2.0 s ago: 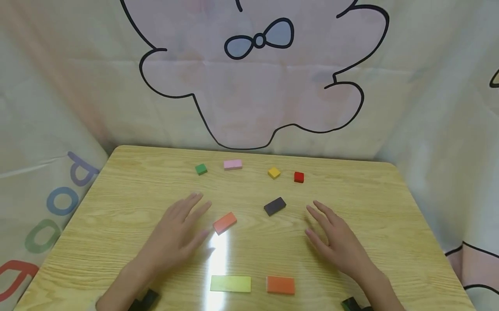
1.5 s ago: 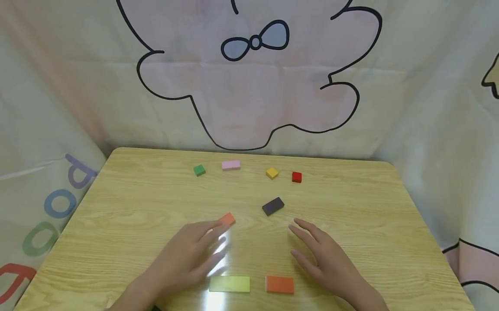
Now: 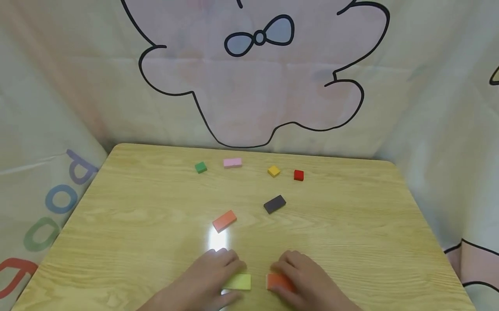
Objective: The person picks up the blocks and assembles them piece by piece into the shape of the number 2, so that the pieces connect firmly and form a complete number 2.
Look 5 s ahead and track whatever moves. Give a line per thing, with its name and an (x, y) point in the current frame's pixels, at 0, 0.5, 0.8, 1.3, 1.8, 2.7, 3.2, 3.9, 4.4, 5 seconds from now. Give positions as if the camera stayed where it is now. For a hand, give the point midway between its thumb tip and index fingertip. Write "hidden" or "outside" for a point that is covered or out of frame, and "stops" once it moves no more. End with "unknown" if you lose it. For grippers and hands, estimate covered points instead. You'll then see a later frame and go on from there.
long lime green block: (234, 282) (235, 281) (235, 281) (236, 275) (243, 264) (247, 247) stops
orange rectangular block: (279, 282) (279, 282) (280, 283) (279, 276) (278, 264) (273, 249) stops
left hand: (245, 285) (241, 286) (239, 285) (240, 280) (246, 269) (250, 253) stops
right hand: (274, 282) (275, 286) (277, 288) (275, 281) (274, 266) (269, 251) stops

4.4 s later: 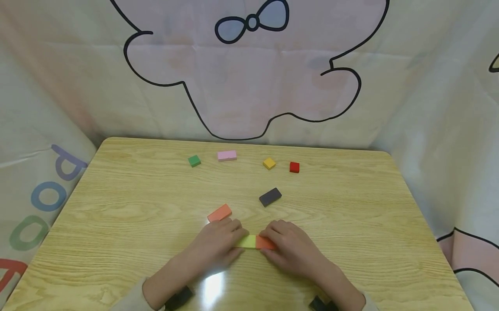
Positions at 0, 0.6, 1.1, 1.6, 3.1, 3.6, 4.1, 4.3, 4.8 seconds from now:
left hand: (246, 246) (246, 247) (247, 246) (246, 232) (230, 215) (229, 216) (230, 216) (232, 215) (234, 214)
right hand: (263, 245) (263, 246) (262, 244) (261, 243) (256, 237) (250, 247) stops

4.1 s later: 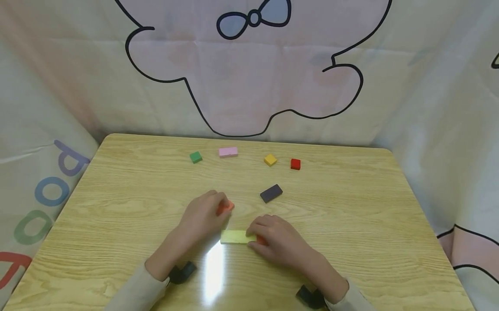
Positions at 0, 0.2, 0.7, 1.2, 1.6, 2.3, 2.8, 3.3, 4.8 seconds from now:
coral orange rectangular block: (225, 208) (227, 208) (228, 208) (232, 211) (235, 214) stops
left hand: (231, 212) (233, 211) (235, 210) (239, 211) (242, 214) (242, 215) (243, 214) (244, 216) (240, 217)

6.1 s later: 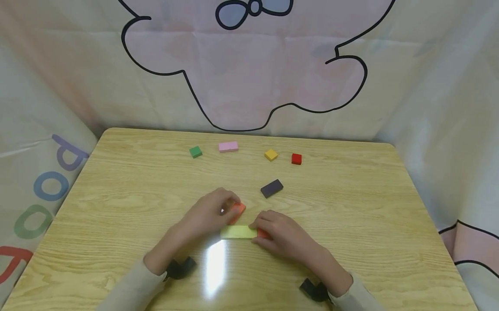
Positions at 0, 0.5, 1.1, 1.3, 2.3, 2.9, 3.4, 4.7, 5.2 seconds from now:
dark gray rectangular block: (272, 188) (272, 188) (272, 188) (272, 188) (273, 187) (273, 186) (265, 187) (260, 186) (255, 186)
left hand: (243, 209) (244, 212) (247, 201) (261, 194) (279, 189) (275, 191) (267, 192) (263, 193) (257, 193)

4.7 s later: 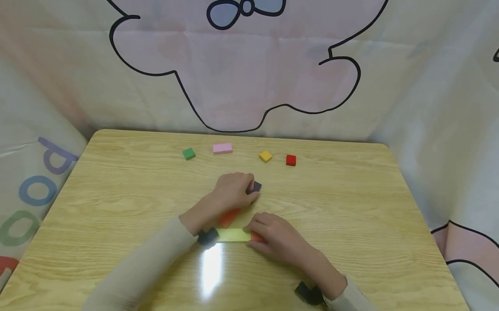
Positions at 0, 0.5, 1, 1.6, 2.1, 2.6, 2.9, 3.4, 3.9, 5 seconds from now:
dark gray rectangular block: (254, 188) (249, 188) (249, 189) (246, 190) (246, 191) (243, 191) (241, 192) (241, 192) (243, 193) (245, 194)
left hand: (257, 195) (251, 195) (252, 196) (254, 187) (250, 190) (247, 191) (246, 192) (246, 192) (247, 194) (254, 191)

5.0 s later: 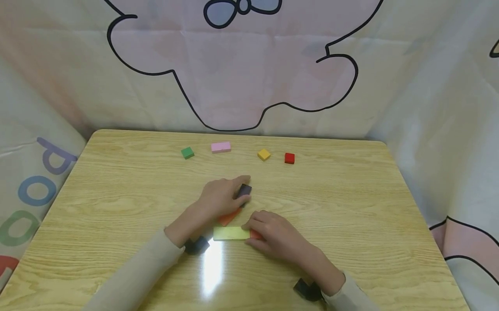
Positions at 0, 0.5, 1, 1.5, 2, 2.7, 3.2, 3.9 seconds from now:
left hand: (252, 190) (251, 191) (249, 196) (251, 197) (250, 196) (248, 194) (248, 199) (253, 203)

